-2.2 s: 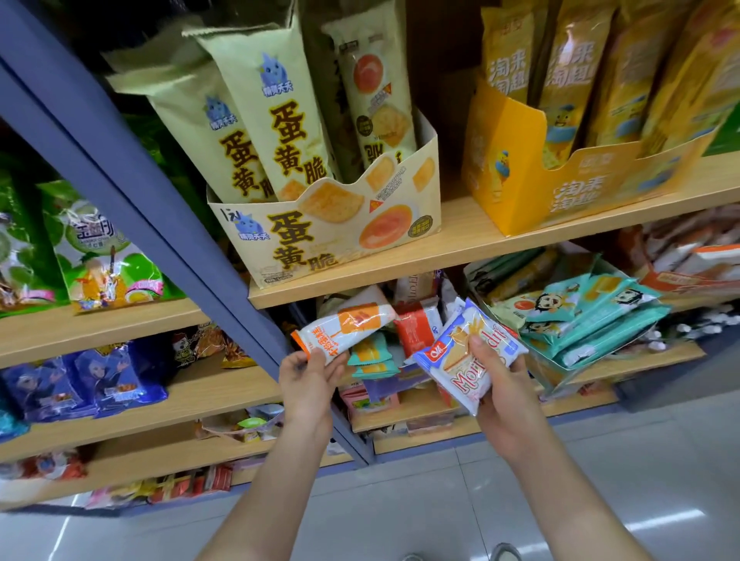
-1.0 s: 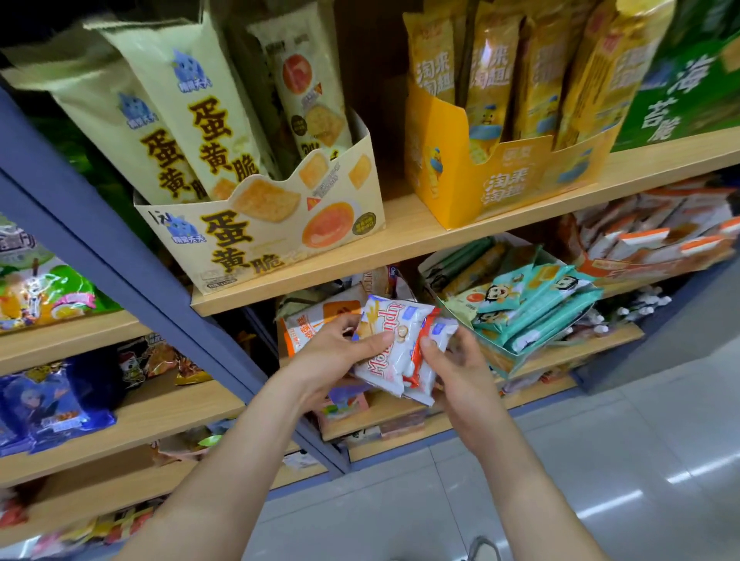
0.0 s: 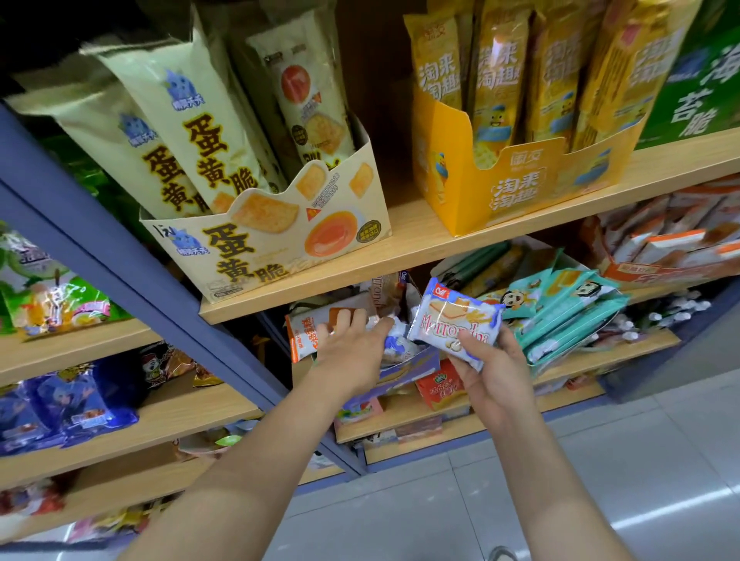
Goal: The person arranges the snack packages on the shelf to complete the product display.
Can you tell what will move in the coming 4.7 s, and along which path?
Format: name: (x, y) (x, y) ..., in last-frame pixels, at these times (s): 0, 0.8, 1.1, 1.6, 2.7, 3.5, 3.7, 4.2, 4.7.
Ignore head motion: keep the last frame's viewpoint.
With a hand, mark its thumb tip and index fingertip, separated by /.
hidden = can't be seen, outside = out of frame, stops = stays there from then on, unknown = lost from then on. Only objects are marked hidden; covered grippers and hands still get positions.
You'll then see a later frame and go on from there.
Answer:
blue and white biscuit packet: (456, 323) (407, 322) (404, 320) (414, 306) hidden hidden hidden hidden hidden
bunch of white and orange snack packets: (673, 234) (673, 234) (673, 234) (673, 234) (688, 235) (670, 241) (673, 238) (664, 241) (670, 247)
left hand: (365, 357)/(387, 307) (392, 353)/(403, 298) (420, 367)/(402, 293) (495, 340)/(487, 318) (694, 264)/(723, 210) outside outside outside outside
right hand: (458, 334)/(467, 314) (421, 347)/(413, 306) (471, 371)/(467, 337) (579, 348)/(577, 321) (733, 267)/(729, 241) outside outside outside outside

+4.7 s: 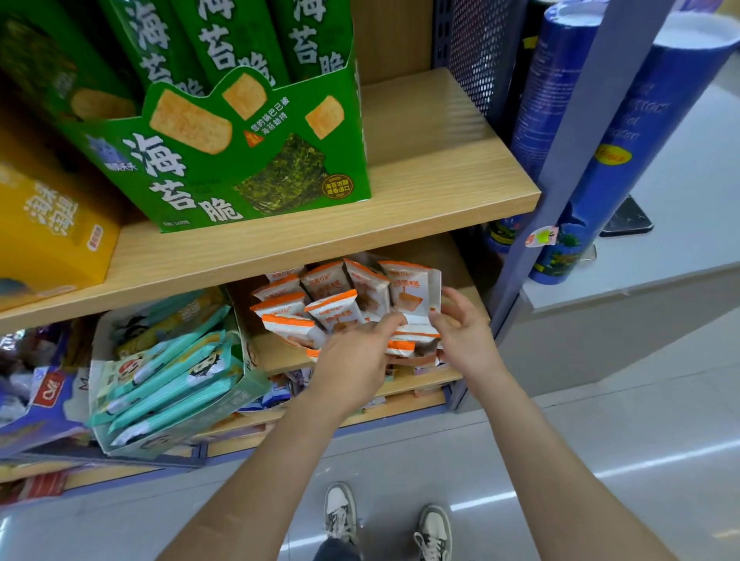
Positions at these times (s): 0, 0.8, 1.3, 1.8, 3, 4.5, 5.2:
bunch of white and orange snack packets: (353, 310) (353, 309) (354, 306) (352, 301) (363, 296) (355, 295) (360, 302)
left hand: (381, 346)/(402, 305) (405, 346)/(417, 301) (408, 320)/(408, 278) (357, 366)/(366, 313) (420, 321)/(395, 271) (356, 280)/(360, 298) (363, 304)/(366, 309)
right hand: (427, 309)/(431, 283) (435, 274)/(433, 267) (417, 322)/(420, 274) (412, 309)/(418, 260) (419, 307)/(436, 271) (394, 321)/(392, 301) (387, 342)/(385, 299)

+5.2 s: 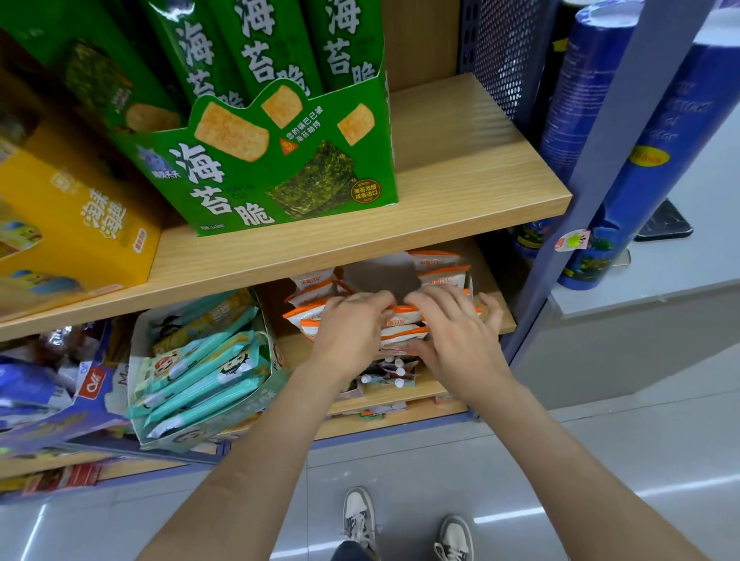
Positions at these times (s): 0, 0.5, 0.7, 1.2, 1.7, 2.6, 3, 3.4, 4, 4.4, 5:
left hand: (388, 307)/(390, 312) (347, 310)/(363, 292) (347, 308)/(353, 281) (359, 313)/(370, 283) (424, 332)/(407, 278) (365, 343)/(359, 309) (314, 341)/(330, 311) (310, 354)/(326, 324) (247, 395)/(258, 376) (122, 449)/(127, 424) (174, 378)/(180, 349)
right hand: (411, 345)/(410, 302) (409, 349)/(408, 311) (413, 352)/(408, 313) (407, 347)/(402, 308) (449, 323)/(485, 293) (479, 303)/(487, 271) (404, 350)/(389, 317) (413, 344)/(402, 318) (374, 340)/(364, 311) (243, 395)/(232, 366) (225, 398)/(236, 356)

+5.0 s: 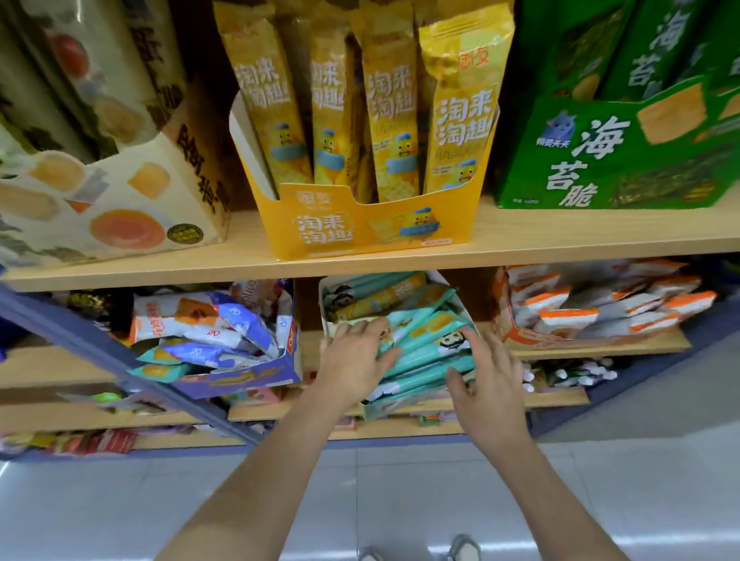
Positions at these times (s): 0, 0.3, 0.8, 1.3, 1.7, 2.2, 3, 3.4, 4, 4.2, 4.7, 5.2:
cream egg-yolk crisp packet: (353, 326) (353, 326) (386, 326) (374, 317) (415, 345) (449, 362) (349, 318) (287, 261) outside outside outside outside
display box of teal snack packets: (399, 341) (400, 340) (402, 343) (404, 343) (403, 333) (394, 342) (383, 337) stops
left hand: (396, 343)/(387, 317) (380, 378)/(385, 339) (361, 344)/(351, 327) (354, 361)/(336, 339) (405, 395)/(391, 368) (371, 390)/(357, 351) (353, 309)/(326, 278) (113, 164)/(108, 137) outside/(13, 192) outside outside outside
right hand: (451, 371)/(462, 331) (415, 384)/(410, 338) (418, 364)/(410, 339) (413, 350)/(410, 326) (403, 363)/(441, 318) (453, 393)/(456, 358) (346, 374)/(391, 225) (230, 292)/(282, 192) unknown

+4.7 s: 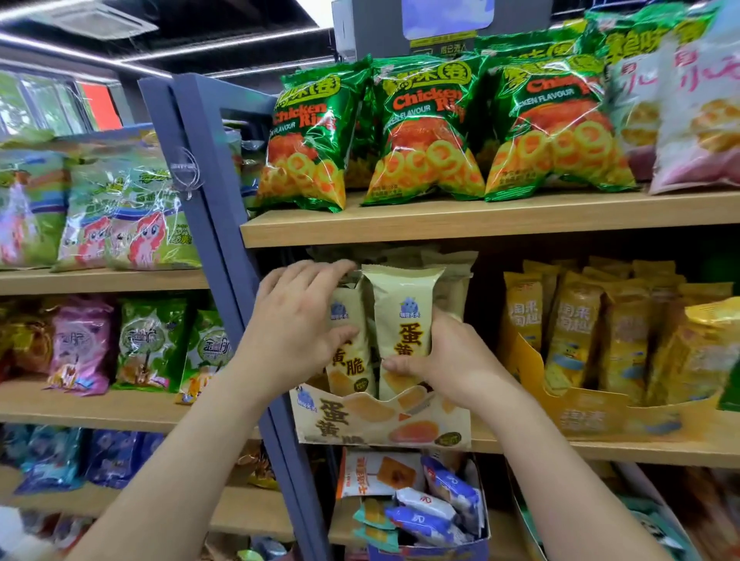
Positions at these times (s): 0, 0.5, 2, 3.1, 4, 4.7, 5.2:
blue and white biscuit packet: (423, 525) (423, 525) (423, 525) (427, 521) (410, 503) (412, 529) outside
blue and white biscuit packet: (452, 487) (452, 487) (452, 487) (452, 484) (492, 506) (466, 518) hidden
cream egg-yolk crisp packet: (404, 330) (395, 342) (401, 299) stops
left hand: (356, 327)/(350, 263) (405, 361)/(381, 292) (394, 364)/(383, 320) (423, 539)/(420, 476) (418, 525)/(414, 482) (413, 530)/(425, 510) outside/(496, 554)
right hand: (378, 359)/(397, 319) (431, 298)/(442, 281) (425, 379)/(432, 360) (447, 498)/(460, 464) (499, 496)/(515, 476) (502, 465)/(490, 468) outside/(536, 491)

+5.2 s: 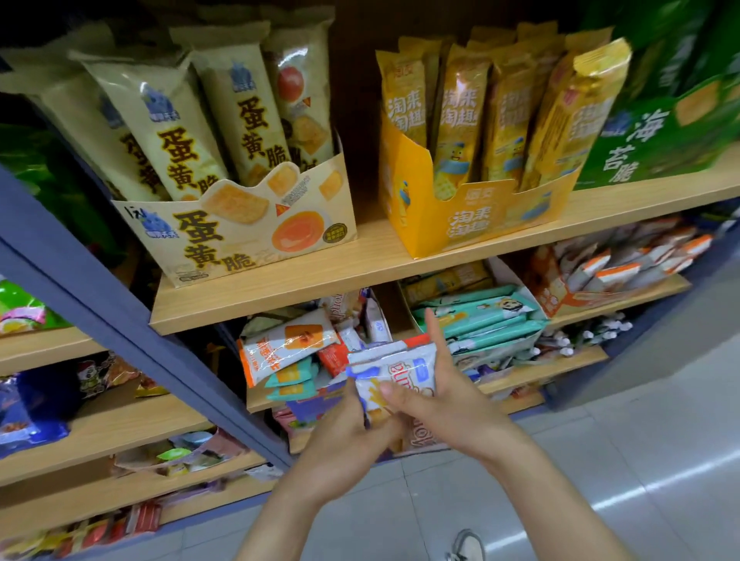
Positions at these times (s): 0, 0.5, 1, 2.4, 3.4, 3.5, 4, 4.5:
blue and white biscuit packet: (397, 391) (498, 380) (577, 350) (581, 354) (545, 337) (531, 329) (478, 327) (334, 346)
pair of yellow wafer packets: (446, 282) (446, 282) (446, 282) (471, 299) (445, 292) (433, 306) (409, 383) (327, 481)
display box of teal snack packets: (474, 315) (474, 315) (482, 311) (480, 319) (480, 307) (474, 300) stops
left hand: (414, 410)/(402, 364) (511, 369)/(489, 352) (473, 308)/(462, 296) (471, 336)/(457, 324) (465, 315)/(446, 308) (457, 327)/(437, 315) (461, 431)/(411, 402) outside/(348, 507)
right hand: (378, 382)/(431, 301) (481, 377)/(482, 320) (566, 375)/(569, 283) (573, 355)/(557, 337) (538, 334)/(526, 324) (523, 323)/(513, 316) (470, 322)/(486, 296) (340, 365)/(323, 301)

